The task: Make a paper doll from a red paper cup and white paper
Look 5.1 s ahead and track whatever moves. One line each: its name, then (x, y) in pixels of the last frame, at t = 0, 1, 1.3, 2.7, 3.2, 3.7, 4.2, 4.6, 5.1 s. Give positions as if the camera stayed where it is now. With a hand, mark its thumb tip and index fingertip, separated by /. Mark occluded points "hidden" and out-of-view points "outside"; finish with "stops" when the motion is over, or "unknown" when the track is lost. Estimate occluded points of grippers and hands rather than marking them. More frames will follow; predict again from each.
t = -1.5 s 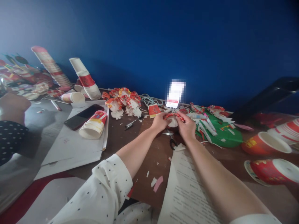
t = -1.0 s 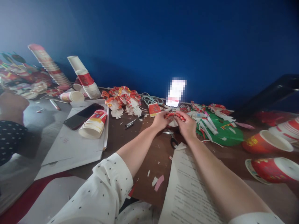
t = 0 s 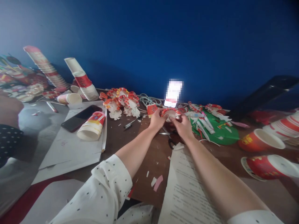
left hand: (167, 115)/(165, 110) (172, 116)/(168, 112) (176, 118)/(173, 114) (170, 117)/(168, 118) (171, 117)/(170, 117) (171, 117)/(170, 119) (171, 118)/(170, 118) stops
right hand: (171, 117)/(174, 113) (174, 115)/(175, 113) (174, 116)/(175, 115) (172, 117)/(174, 118) stops

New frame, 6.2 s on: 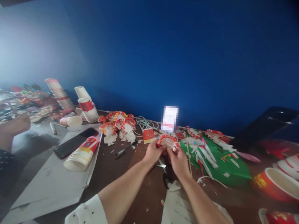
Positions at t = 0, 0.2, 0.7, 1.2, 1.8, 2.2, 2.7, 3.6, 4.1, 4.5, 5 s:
red and white fringed paper cup doll piece: (168, 142) (169, 143) (169, 142) (169, 142) (169, 143) (170, 144) (168, 141) (156, 134) stops
black-handled scissors: (165, 173) (165, 173) (165, 173) (165, 173) (165, 173) (165, 173) (165, 173) (163, 166) (165, 170) (167, 171) (192, 151)
left hand: (167, 145)/(166, 143) (167, 145)/(165, 143) (167, 145)/(166, 144) (167, 144)/(166, 143) (168, 144)/(166, 144) (169, 145)/(166, 144) (166, 145)/(164, 142) (154, 137)/(152, 136) stops
right hand: (168, 146)/(169, 145) (169, 146)/(168, 145) (169, 146)/(169, 147) (168, 145)/(168, 147) (169, 145)/(168, 144) (169, 145)/(169, 144) (168, 145)/(169, 147) (170, 169)/(167, 163) (175, 166)/(171, 162) (178, 165)/(176, 164) (203, 149)/(205, 148)

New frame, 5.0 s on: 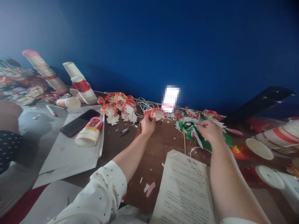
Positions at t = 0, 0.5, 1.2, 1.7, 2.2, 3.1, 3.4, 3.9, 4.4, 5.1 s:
red and white fringed paper cup doll piece: (157, 114) (158, 116) (161, 116) (161, 116) (162, 117) (162, 117) (161, 117) (162, 117) (161, 117) (159, 128)
thin wooden stick: (185, 141) (185, 141) (177, 127) (163, 129) (171, 123) (171, 124) (170, 124) (170, 124) (176, 122) (181, 122)
red rectangular paper cup cutout: (147, 113) (147, 113) (147, 113) (147, 113) (147, 113) (147, 113) (147, 113) (147, 113) (147, 113) (148, 128)
left hand: (154, 118)/(153, 117) (155, 119)/(154, 116) (156, 119)/(155, 117) (157, 119)/(155, 117) (157, 119)/(155, 117) (157, 119)/(155, 117) (157, 119)/(155, 116) (157, 119)/(155, 116) (156, 120)/(154, 116) (151, 132)/(149, 124)
right hand: (199, 126)/(200, 126) (184, 136)/(186, 134) (176, 127)/(176, 125) (162, 130)/(163, 133) (169, 123)/(168, 125) (169, 123)/(169, 124) (168, 123)/(168, 124) (169, 123)/(169, 124) (173, 122)/(173, 123) (178, 121)/(178, 121)

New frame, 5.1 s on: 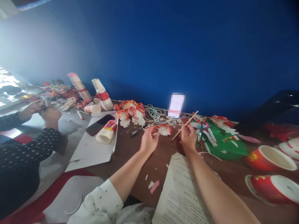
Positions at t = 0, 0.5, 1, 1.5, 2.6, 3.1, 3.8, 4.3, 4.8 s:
red and white fringed paper cup doll piece: (164, 130) (164, 129) (164, 129) (164, 129) (164, 129) (164, 129) (164, 129) (166, 127) (162, 120)
thin wooden stick: (185, 126) (182, 125) (181, 126) (182, 132) (174, 140) stops
black and clear pen: (136, 132) (140, 130) (144, 128) (145, 126) (181, 130) (178, 132) (179, 135) (181, 131) (184, 125)
red rectangular paper cup cutout: (154, 129) (152, 129) (152, 129) (152, 129) (152, 129) (154, 131) (147, 105) (150, 118) (150, 118)
left hand: (156, 134)/(155, 126) (142, 130)/(142, 129) (144, 128)/(145, 126) (144, 128)/(145, 123) (157, 129)/(161, 127) (149, 128)/(149, 126) (150, 115)/(146, 104) (166, 126)/(164, 123) (159, 119)/(156, 116)
right hand: (182, 125)/(183, 125) (181, 124)/(181, 126) (179, 125)/(179, 126) (182, 127)/(185, 125) (177, 128)/(175, 133) (175, 129)/(174, 132) (177, 127)/(176, 132) (179, 126)/(178, 130) (180, 125)/(187, 121)

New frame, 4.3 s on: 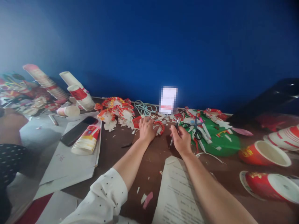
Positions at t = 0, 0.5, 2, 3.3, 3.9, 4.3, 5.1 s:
red and white fringed paper cup doll piece: (158, 128) (152, 121) (162, 123) stops
black and clear pen: (175, 132) (177, 124) hidden hidden hidden hidden hidden
left hand: (158, 126)/(155, 122) (149, 119)/(146, 116) (165, 126)/(163, 124) stops
right hand: (172, 127)/(170, 131) (173, 125)/(180, 119) (166, 127)/(167, 129) (169, 127)/(168, 130) (169, 127)/(170, 123) (169, 127)/(169, 124) (169, 126)/(168, 125)

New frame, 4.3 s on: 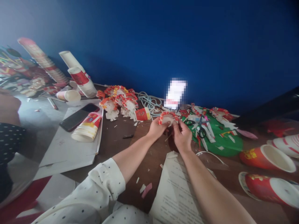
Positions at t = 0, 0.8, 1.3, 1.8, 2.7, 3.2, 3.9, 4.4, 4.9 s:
red and white fringed paper cup doll piece: (169, 119) (169, 119) (169, 119) (169, 119) (169, 118) (173, 120) (175, 121) (171, 119) (171, 119)
right hand: (175, 122)/(174, 119) (175, 121)/(173, 120) (178, 120)/(174, 128) (177, 120)/(173, 126) (173, 122)/(174, 124) (173, 120)/(172, 120) (172, 120)/(170, 120) (170, 121)/(170, 123) (173, 123)/(171, 124)

